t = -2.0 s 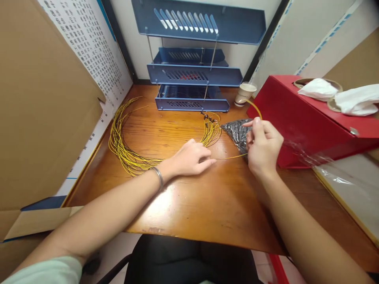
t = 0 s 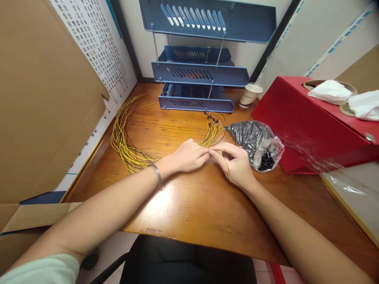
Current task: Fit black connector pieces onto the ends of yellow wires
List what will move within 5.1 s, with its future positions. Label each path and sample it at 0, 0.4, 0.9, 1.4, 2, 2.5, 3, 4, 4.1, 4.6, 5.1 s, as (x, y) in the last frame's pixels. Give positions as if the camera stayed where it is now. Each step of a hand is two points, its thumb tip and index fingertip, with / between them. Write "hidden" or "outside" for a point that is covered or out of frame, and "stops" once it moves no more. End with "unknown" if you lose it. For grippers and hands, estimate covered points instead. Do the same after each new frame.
single yellow and black wire lead: (227, 167) (261, 157) (259, 186) (287, 192) (293, 209) (316, 230) (328, 232) (334, 277) (330, 278) (258, 234) (248, 227)
left hand: (211, 154)/(204, 160) (215, 154)/(201, 163) (212, 154)/(205, 160) (215, 154)/(202, 163) (215, 155)/(202, 162) (213, 154)/(205, 161) (217, 153)/(203, 160) (216, 147)/(214, 150) (214, 142)/(211, 148) (153, 107)/(157, 113) (173, 108)/(174, 120)
right hand: (210, 152)/(208, 152) (240, 133)/(238, 131) (211, 151)/(210, 152) (237, 135)/(236, 133) (237, 136)/(238, 141) (215, 148)/(214, 156) (274, 127)/(262, 138) (242, 132)/(232, 141) (235, 136)/(230, 136) (215, 153)/(239, 118) (253, 141)/(247, 129)

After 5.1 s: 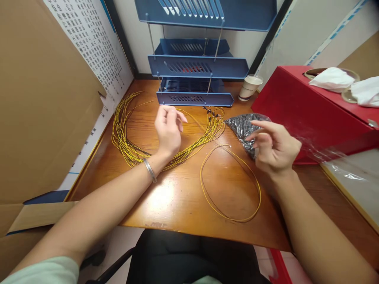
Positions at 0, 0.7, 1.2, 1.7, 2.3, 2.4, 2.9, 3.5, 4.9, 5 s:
single yellow and black wire lead: (252, 217) (243, 221) stops
left hand: (172, 102)/(174, 115) (221, 140)/(219, 149) (218, 136)/(213, 149) (217, 132)/(209, 153) (222, 140)/(214, 150) (221, 139)/(213, 150) (221, 137)/(210, 150) (223, 137)/(209, 150) (216, 131)/(212, 146) (218, 135)/(214, 144)
right hand: (254, 133)/(248, 120) (221, 146)/(217, 145) (223, 142)/(221, 143) (221, 144)/(221, 147) stops

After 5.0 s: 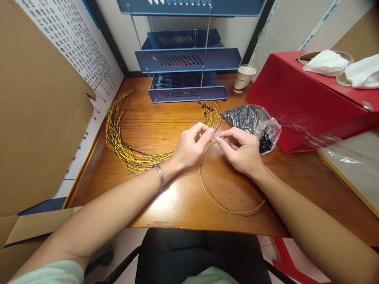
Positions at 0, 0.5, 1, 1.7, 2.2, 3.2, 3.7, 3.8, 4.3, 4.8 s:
left hand: (214, 129)/(210, 139) (214, 132)/(207, 143) (211, 127)/(209, 141) (214, 133)/(207, 145) (215, 134)/(210, 141) (216, 134)/(209, 147) (215, 128)/(206, 149) (217, 130)/(208, 146) (215, 131)/(208, 148) (225, 119)/(226, 138)
right hand: (216, 139)/(215, 141) (215, 140)/(214, 141) (218, 138)/(216, 139) (216, 139)/(215, 140) (216, 139)/(215, 141) (214, 142)/(213, 144) (214, 141)/(214, 144) (215, 141)/(214, 144) (214, 141)/(213, 144) (230, 143)/(229, 144)

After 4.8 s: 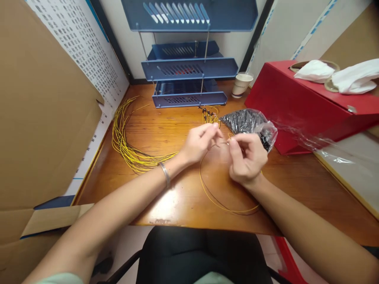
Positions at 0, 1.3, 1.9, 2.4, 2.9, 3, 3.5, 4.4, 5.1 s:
single yellow and black wire lead: (242, 212) (250, 214) (243, 211) stops
small black connector piece: hidden (218, 124) (214, 133) (210, 131) (209, 128) (210, 127) (209, 130) (211, 132) (213, 132)
left hand: (224, 119)/(225, 138) (217, 127)/(215, 129) (215, 133)/(215, 128) (211, 127)/(211, 125) (210, 128)/(209, 127) (210, 127)/(210, 127) (212, 127)/(210, 121) (215, 127)/(210, 130) (216, 129)/(211, 131)
right hand: (228, 142)/(227, 142) (231, 131)/(227, 134) (219, 134)/(217, 137) (217, 135)/(218, 139) (217, 136)/(218, 141) (217, 137)/(219, 142) (218, 136)/(220, 142) (216, 140)/(219, 145) (216, 140)/(219, 145)

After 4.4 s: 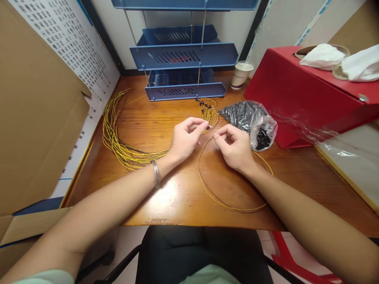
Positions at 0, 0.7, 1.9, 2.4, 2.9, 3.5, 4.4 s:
small black connector piece: (208, 128) (210, 128) (212, 131) (212, 134) (212, 135) hidden hidden
left hand: (212, 122)/(207, 126) (214, 125)/(209, 127) (213, 128)/(212, 129) (216, 130)/(213, 132) (215, 130)/(212, 131) (217, 132)/(214, 134) (218, 132)/(215, 137)

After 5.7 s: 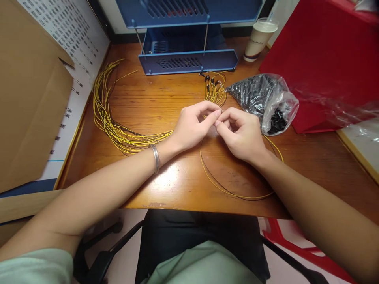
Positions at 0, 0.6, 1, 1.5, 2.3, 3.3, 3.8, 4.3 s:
left hand: (224, 112)/(222, 116) (220, 113)/(220, 114) (220, 111)/(217, 112) (218, 108)/(215, 111) (217, 105)/(214, 106) (219, 106)/(217, 107) (221, 106)/(220, 110) (222, 111)/(221, 115)
right hand: (214, 123)/(221, 130) (214, 122)/(218, 129) (216, 119)/(220, 126) (217, 115)/(219, 125) (214, 117)/(217, 124) (217, 114)/(220, 122) stops

